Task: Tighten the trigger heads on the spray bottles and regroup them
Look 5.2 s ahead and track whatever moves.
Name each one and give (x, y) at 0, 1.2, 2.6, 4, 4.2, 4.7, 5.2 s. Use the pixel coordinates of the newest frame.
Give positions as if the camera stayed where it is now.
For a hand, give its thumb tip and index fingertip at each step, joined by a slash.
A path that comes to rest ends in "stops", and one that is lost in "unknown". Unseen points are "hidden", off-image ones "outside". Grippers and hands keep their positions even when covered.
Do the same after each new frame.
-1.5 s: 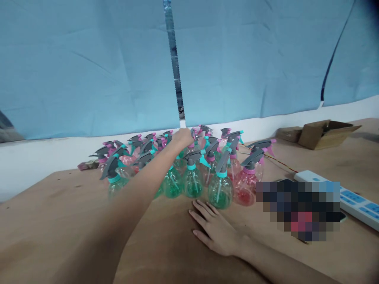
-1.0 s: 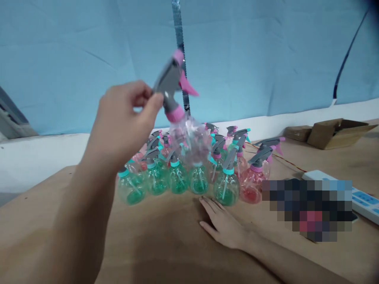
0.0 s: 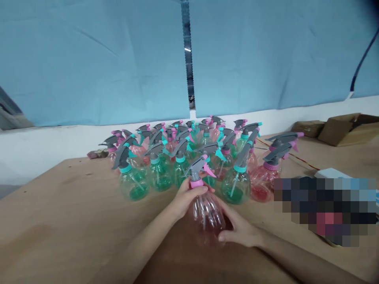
pink spray bottle: (205, 210) (203, 214) (205, 215) (208, 190) (207, 186) (204, 177) (204, 170)
left hand: (210, 189)/(210, 174) (210, 193)/(209, 187) (214, 199)/(215, 188) (216, 207)/(203, 178) (214, 201)/(200, 175) (204, 193)/(197, 173) (203, 196)/(210, 182)
right hand: (219, 241)/(207, 191) (221, 249)/(207, 195) (222, 258)/(209, 196) (214, 214)/(219, 183) (218, 212)/(220, 186) (218, 216)/(208, 195) (216, 218)/(206, 195)

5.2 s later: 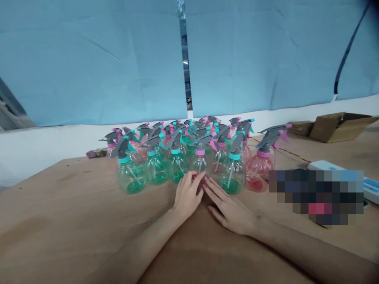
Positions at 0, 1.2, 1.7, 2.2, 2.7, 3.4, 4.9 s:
left hand: (199, 187)/(205, 173) (204, 209)/(202, 191) unknown

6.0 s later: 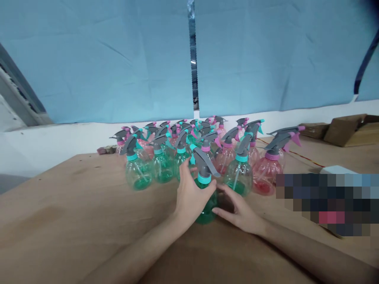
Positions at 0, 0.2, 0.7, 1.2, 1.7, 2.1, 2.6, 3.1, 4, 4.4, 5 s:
green spray bottle: (204, 196) (199, 199) (196, 200) (198, 203) (198, 204) (199, 204) (199, 203) (201, 206) (235, 201) (246, 192) (245, 189)
left hand: (210, 181)/(191, 158) (207, 184)/(200, 160) (194, 178)/(202, 160) (199, 178)/(202, 171) (200, 181)/(208, 168) (204, 182)/(212, 168) (208, 186)/(213, 183) (212, 194)/(216, 194) (241, 224)/(230, 180) (236, 219)/(231, 188) (211, 136)/(217, 128)
right hand: (214, 212)/(211, 190) (214, 219)/(209, 200) (216, 235)/(207, 190) (219, 240)/(208, 190) (219, 244)/(208, 189) (217, 241)/(209, 188) (216, 236)/(210, 187) (215, 235)/(211, 183) (229, 220)/(236, 183) (238, 207)/(253, 177) (238, 204)/(252, 176)

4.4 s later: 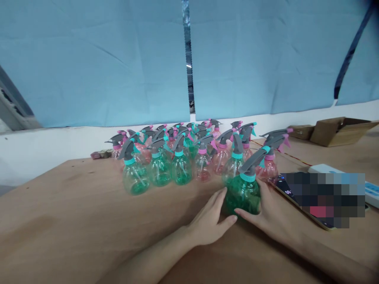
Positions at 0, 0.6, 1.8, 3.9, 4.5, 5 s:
green spray bottle: (243, 192) (242, 190) (239, 191) (228, 169) stops
pink spray bottle: hidden hidden hidden (194, 186) (204, 186) (204, 184)
left hand: (235, 219)/(229, 189) (209, 139)/(215, 131) (224, 132)/(223, 133) (182, 159)/(183, 167) (192, 177)/(194, 158) (202, 191)/(179, 167)
right hand: (236, 207)/(249, 177) (236, 204)/(248, 176) (233, 210)/(246, 175) (221, 204)/(229, 173) (198, 207)/(206, 173) (201, 204)/(209, 174)

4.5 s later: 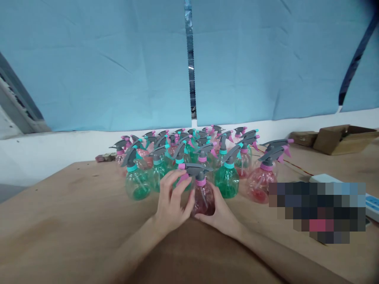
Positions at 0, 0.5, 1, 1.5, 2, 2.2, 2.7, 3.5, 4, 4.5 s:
pink spray bottle: (203, 196) (203, 193) (195, 206) (196, 207) (195, 209) (195, 210) stops
left hand: (191, 187)/(193, 171) (201, 200)/(179, 176) (199, 186)/(183, 168) (189, 189)/(194, 176) (187, 187)/(188, 176) (187, 188)/(189, 183) (188, 190)/(193, 178) (190, 191)/(193, 175) (189, 191)/(191, 178) (191, 192)/(194, 178)
right hand: (197, 215)/(206, 181) (199, 212)/(209, 182) (204, 224)/(202, 194) (201, 239)/(203, 191) (203, 243)/(202, 196) (203, 249)/(202, 198) (203, 251)/(202, 198) (201, 248)/(203, 199) stops

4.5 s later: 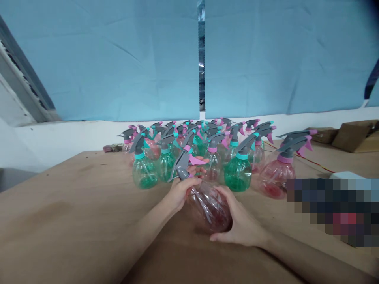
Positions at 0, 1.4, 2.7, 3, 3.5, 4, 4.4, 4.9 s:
pink spray bottle: (205, 201) (243, 179) (237, 170) stops
left hand: (202, 180)/(204, 166) (231, 222)/(229, 191) (228, 227)/(223, 194) (221, 227)/(211, 195) (213, 223)/(207, 193) (210, 216)/(209, 194) stops
right hand: (212, 239)/(212, 189) (233, 198)/(251, 170) (233, 197)/(249, 172) (217, 213)/(214, 185) (216, 220)/(208, 197) stops

